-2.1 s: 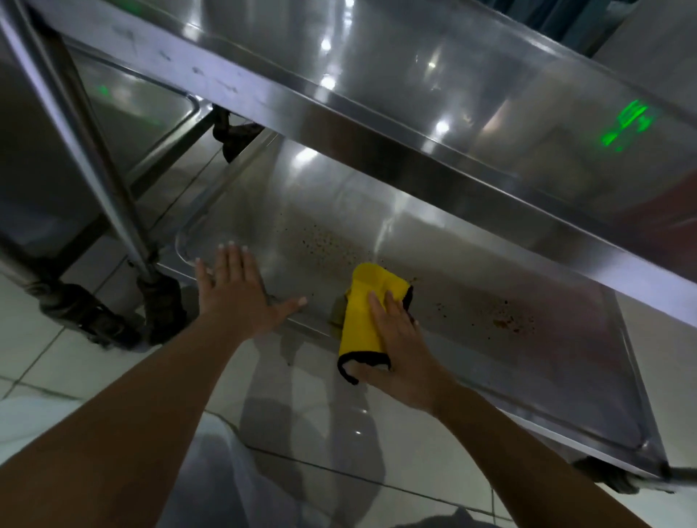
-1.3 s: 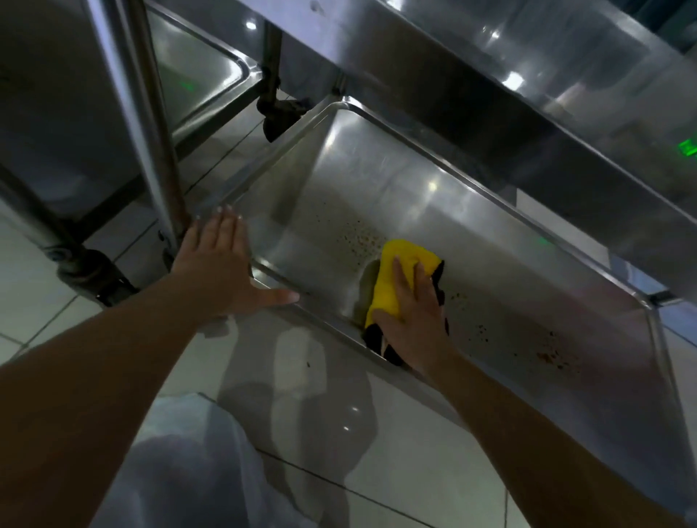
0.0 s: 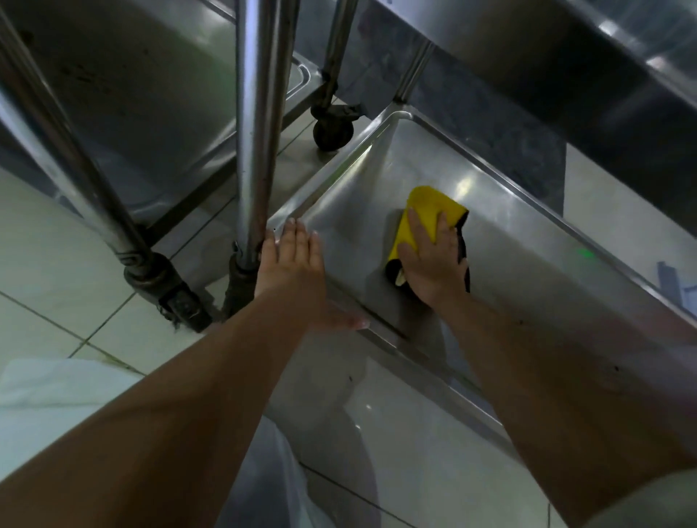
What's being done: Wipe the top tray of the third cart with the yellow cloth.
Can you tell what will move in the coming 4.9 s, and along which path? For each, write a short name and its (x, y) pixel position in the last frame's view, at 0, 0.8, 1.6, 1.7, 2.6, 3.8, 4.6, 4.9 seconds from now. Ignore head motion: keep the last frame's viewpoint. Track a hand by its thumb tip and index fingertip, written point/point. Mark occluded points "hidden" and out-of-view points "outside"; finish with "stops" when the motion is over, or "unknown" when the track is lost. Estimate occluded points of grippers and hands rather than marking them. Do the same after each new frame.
yellow cloth with black trim: (428, 234) (506, 291) (486, 262) (503, 270) (550, 353) (661, 403) (668, 401) outside
left hand: (368, 318)/(311, 226) (395, 307)/(368, 250) (444, 324)/(407, 260) (444, 325)/(411, 261) (460, 346)/(445, 288) (536, 373)/(523, 331) (541, 391)/(514, 351) (543, 401)/(517, 360)
right hand: (402, 241)/(411, 207) (481, 297)/(481, 272) (459, 270)/(464, 238) (478, 276)/(486, 244) (521, 356)/(532, 320) (638, 402)/(649, 372) (635, 384)/(653, 367) outside

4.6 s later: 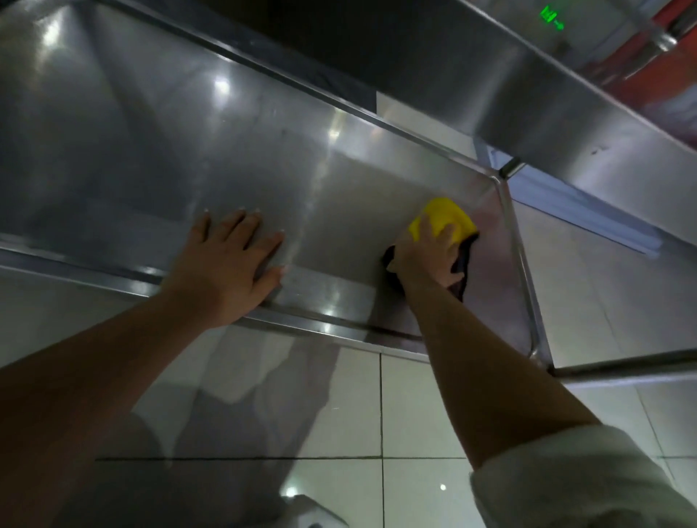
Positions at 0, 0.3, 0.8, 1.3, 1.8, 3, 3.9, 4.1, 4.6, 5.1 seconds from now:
yellow cloth with black trim: (436, 240) (495, 300) (315, 281) (255, 271) (240, 236) (260, 203) (408, 250) (463, 246) (333, 198) (407, 189)
left hand: (279, 268)/(268, 240) (281, 277)/(272, 248) (153, 269)/(157, 207) (60, 280)/(90, 187) (141, 287)/(136, 188) (122, 238)/(96, 166) (316, 255)/(293, 225) (315, 255)/(294, 223) (314, 257)/(294, 225) (217, 232)/(201, 201)
right hand: (405, 234)/(422, 214) (472, 298)/(488, 272) (285, 318)/(292, 269) (222, 351)/(239, 259) (198, 288)/(216, 229) (223, 226)/(239, 187) (410, 283)/(408, 245) (458, 267)/(459, 235) (316, 230)/(315, 189) (385, 185)/(396, 166)

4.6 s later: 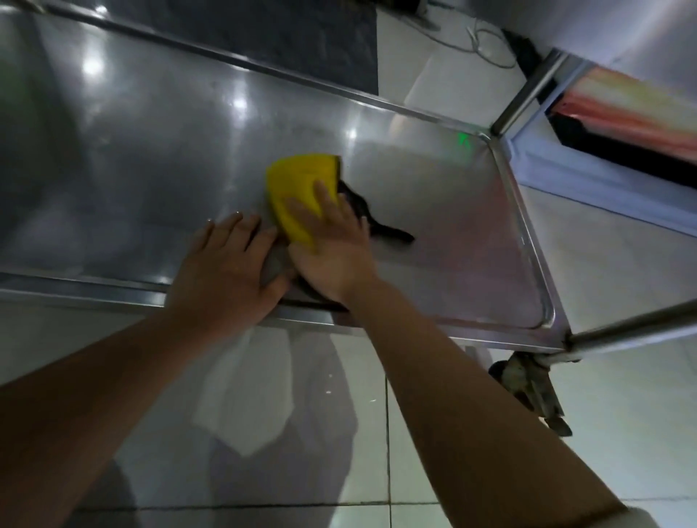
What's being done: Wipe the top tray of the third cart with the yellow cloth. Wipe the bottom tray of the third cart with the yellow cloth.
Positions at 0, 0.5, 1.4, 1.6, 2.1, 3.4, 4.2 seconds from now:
yellow cloth with black trim: (309, 204) (401, 187) (127, 262) hidden hidden hidden hidden
left hand: (287, 273)/(269, 237) (171, 252)/(163, 219) (39, 301)/(21, 249) outside unknown
right hand: (291, 241)/(289, 195) (374, 185)/(387, 163) (175, 296)/(140, 243) unknown

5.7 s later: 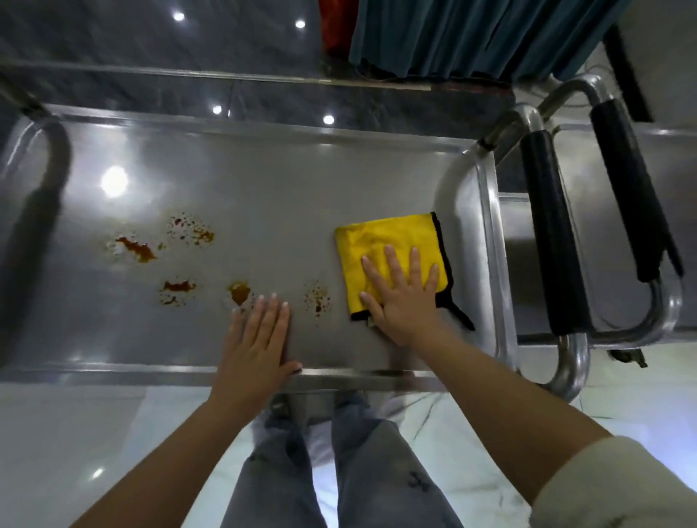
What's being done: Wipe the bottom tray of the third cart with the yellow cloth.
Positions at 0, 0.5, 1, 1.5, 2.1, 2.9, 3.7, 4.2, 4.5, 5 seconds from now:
yellow cloth with black trim: (393, 265) (385, 256) (401, 305) (419, 186) (348, 320) (315, 309) (269, 182) (271, 217) (257, 293) (235, 323)
left hand: (304, 362)/(278, 306) (294, 356)/(190, 328) (297, 365)/(182, 337) (307, 355)/(193, 326) (295, 356)/(182, 336) (161, 347)/(104, 316) (166, 345)/(110, 317) (159, 345)/(109, 317) (148, 345)/(107, 320) (56, 343)/(37, 312)
right hand: (363, 293)/(368, 257) (352, 276)/(364, 230) (373, 332)/(384, 283) (386, 199)/(405, 167) (313, 347)/(326, 294) (278, 343)/(294, 297) (231, 201)/(245, 160) (252, 245)/(247, 210) (223, 325)/(244, 288) (191, 327)/(231, 276)

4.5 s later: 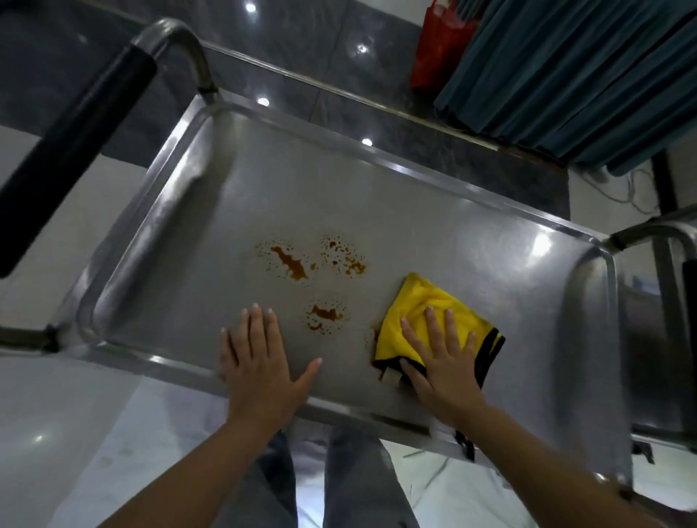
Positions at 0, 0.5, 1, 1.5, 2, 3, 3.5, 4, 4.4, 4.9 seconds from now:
yellow cloth with black trim: (435, 332) (417, 358) (400, 368) (413, 255) (405, 200) (338, 356) (342, 268) (336, 170) (332, 201) (288, 316)
left hand: (315, 357)/(264, 318) (232, 334)/(202, 294) (229, 331)/(203, 291) (233, 333)/(204, 292) (237, 332)/(207, 289) (212, 312)/(202, 274) (211, 316)/(203, 275) (213, 314)/(204, 269) (211, 316)/(202, 272) (201, 305)/(202, 278)
right hand: (401, 357)/(407, 320) (372, 351)/(409, 308) (352, 374)/(369, 327) (379, 250)/(378, 224) (378, 189)/(371, 173) (286, 359)/(307, 317) (300, 267)/(311, 234) (302, 163)/(300, 143) (297, 198)/(294, 174) (247, 342)/(247, 314)

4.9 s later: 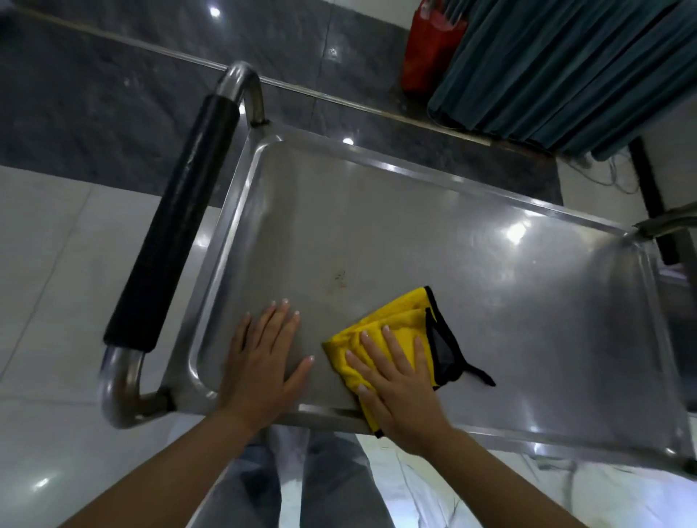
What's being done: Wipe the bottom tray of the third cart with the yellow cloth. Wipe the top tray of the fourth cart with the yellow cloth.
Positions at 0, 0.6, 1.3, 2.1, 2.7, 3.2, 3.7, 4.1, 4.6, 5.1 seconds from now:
yellow cloth with black trim: (392, 351) (359, 288) (325, 176) (335, 367) (392, 380) (472, 402) (552, 439) (541, 437) outside outside
left hand: (312, 350)/(292, 320) (268, 361)/(252, 314) (269, 359)/(246, 309) (278, 364)/(251, 312) (272, 359)/(264, 327) (379, 390)/(366, 345) (429, 407)/(401, 366) (436, 422)/(415, 376) (479, 501)/(463, 451) outside
right hand: (360, 381)/(348, 352) (312, 283)/(318, 253) (277, 184)/(288, 147) (286, 394)/(284, 347) (350, 383)/(365, 339) (423, 407)/(452, 362) (523, 462)/(539, 403) (520, 467)/(526, 417) outside outside

